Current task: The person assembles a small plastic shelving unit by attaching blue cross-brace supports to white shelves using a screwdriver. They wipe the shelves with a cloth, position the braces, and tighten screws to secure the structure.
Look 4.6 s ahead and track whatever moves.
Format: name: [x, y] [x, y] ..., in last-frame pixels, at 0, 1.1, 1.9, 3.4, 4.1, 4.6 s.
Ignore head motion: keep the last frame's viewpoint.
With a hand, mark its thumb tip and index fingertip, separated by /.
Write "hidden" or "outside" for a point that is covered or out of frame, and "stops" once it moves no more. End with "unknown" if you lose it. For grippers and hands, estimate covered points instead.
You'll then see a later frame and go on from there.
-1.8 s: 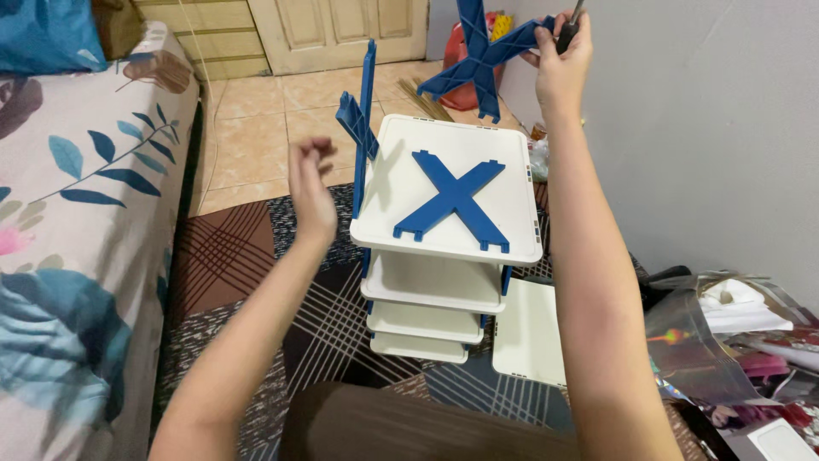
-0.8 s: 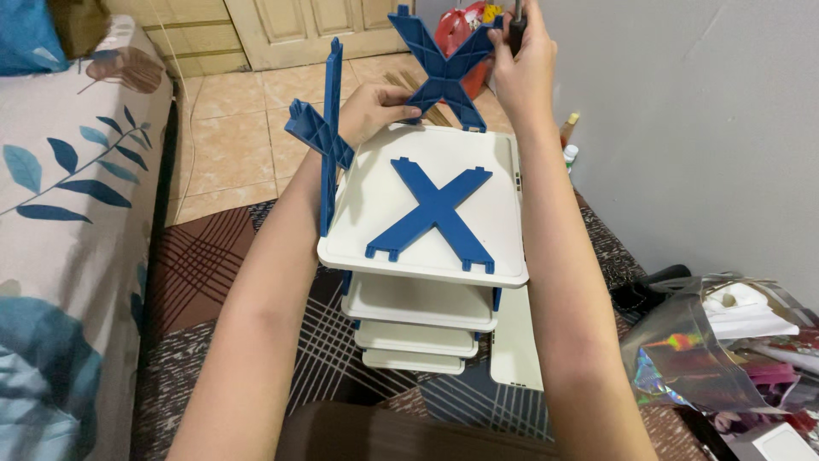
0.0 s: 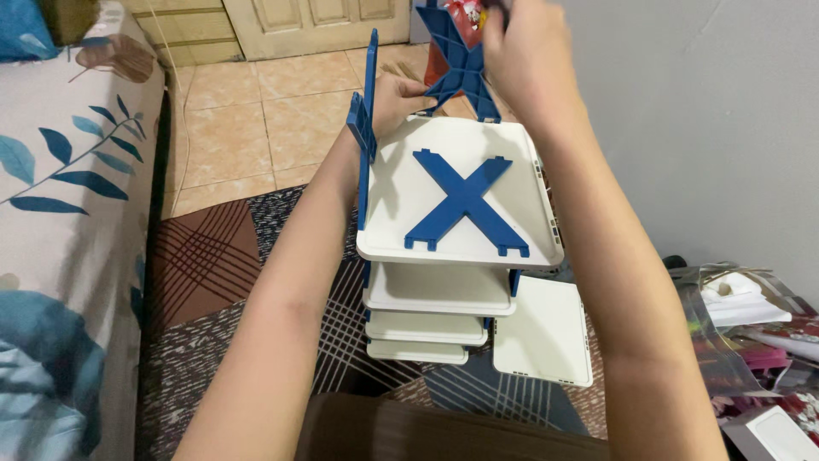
black-handled screwdriver: [494, 6] [469, 27] hidden hidden hidden hidden
right hand: [496, 9]/[493, 1] [481, 45]/[500, 47] [494, 22]/[492, 45] [484, 32]/[488, 38] [487, 54]/[493, 56] [497, 24]/[498, 32]

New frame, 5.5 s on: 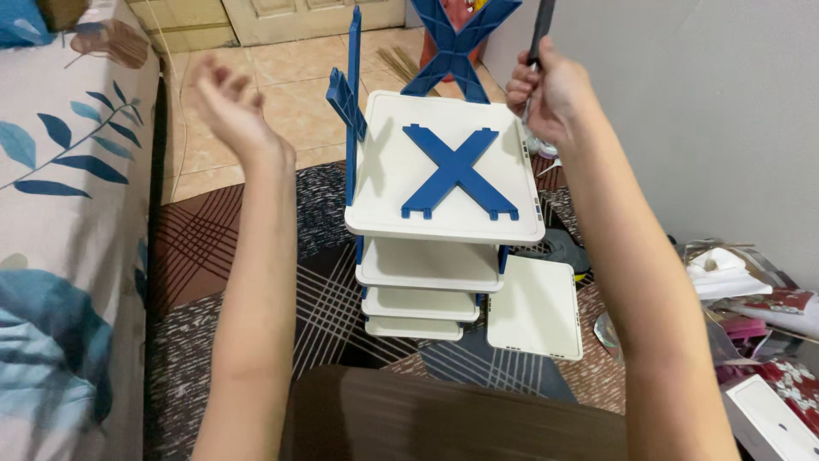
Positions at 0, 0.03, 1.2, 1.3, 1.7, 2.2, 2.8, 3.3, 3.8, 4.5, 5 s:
blue ribbed cross brace: [452, 54] [452, 54] [452, 54] [452, 54] [446, 48] [436, 53] [438, 58] [458, 57] [458, 57] [395, 83] [407, 72]
black-handled screwdriver: [537, 49] [531, 53] [512, 137] [517, 120] [511, 102] [489, 98] [517, 109] [541, 119] [522, 162] [506, 94] [465, 88]
white and blue plastic shelving unit: [438, 229] [438, 229] [438, 229] [438, 229] [438, 229] [438, 229] [438, 229] [438, 229] [435, 234] [442, 266] [446, 249]
left hand: [208, 66]/[215, 51] [209, 75]/[212, 57] [471, 140]/[457, 149] [474, 120]/[459, 123] [422, 84]/[399, 55] [428, 103]/[408, 62] [423, 89]/[413, 62] [450, 124]/[442, 101] [371, 121]/[365, 104] [312, 131]/[320, 113] [390, 118]/[372, 116]
right hand: [548, 33]/[526, 57] [543, 39]/[521, 60] [514, 144]/[527, 134] [516, 132]/[525, 112] [510, 105]/[506, 98] [495, 98]/[486, 99] [482, 85]/[478, 91] [539, 123]/[548, 117] [509, 174]/[530, 176] [512, 103]/[513, 95] [475, 99]/[463, 97]

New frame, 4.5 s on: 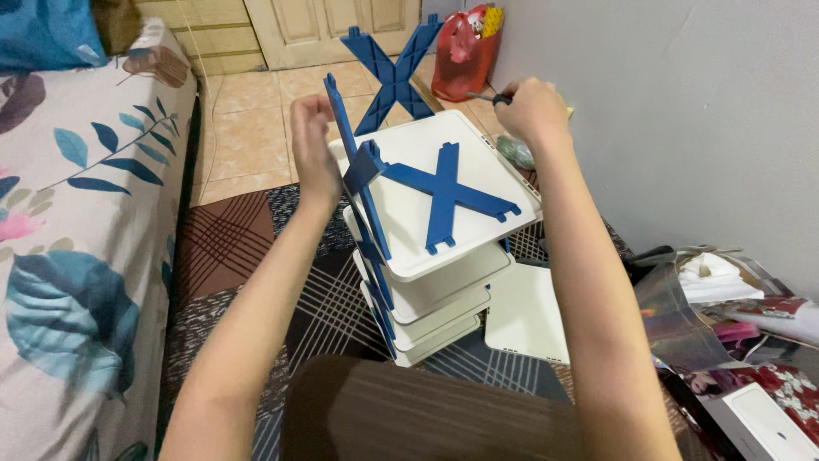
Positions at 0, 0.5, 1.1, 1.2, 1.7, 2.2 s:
black-handled screwdriver: [496, 99] [460, 93] hidden hidden hidden hidden
left hand: [325, 119]/[333, 106] [394, 118]/[380, 117] [396, 130]/[391, 124] [396, 130]/[397, 123] [395, 129]/[391, 128] [387, 119]/[373, 111]
right hand: [501, 106]/[503, 99] [469, 102]/[459, 101] [437, 106]/[437, 108] [442, 96]/[442, 97] [454, 98]/[446, 79] [449, 111]/[461, 98]

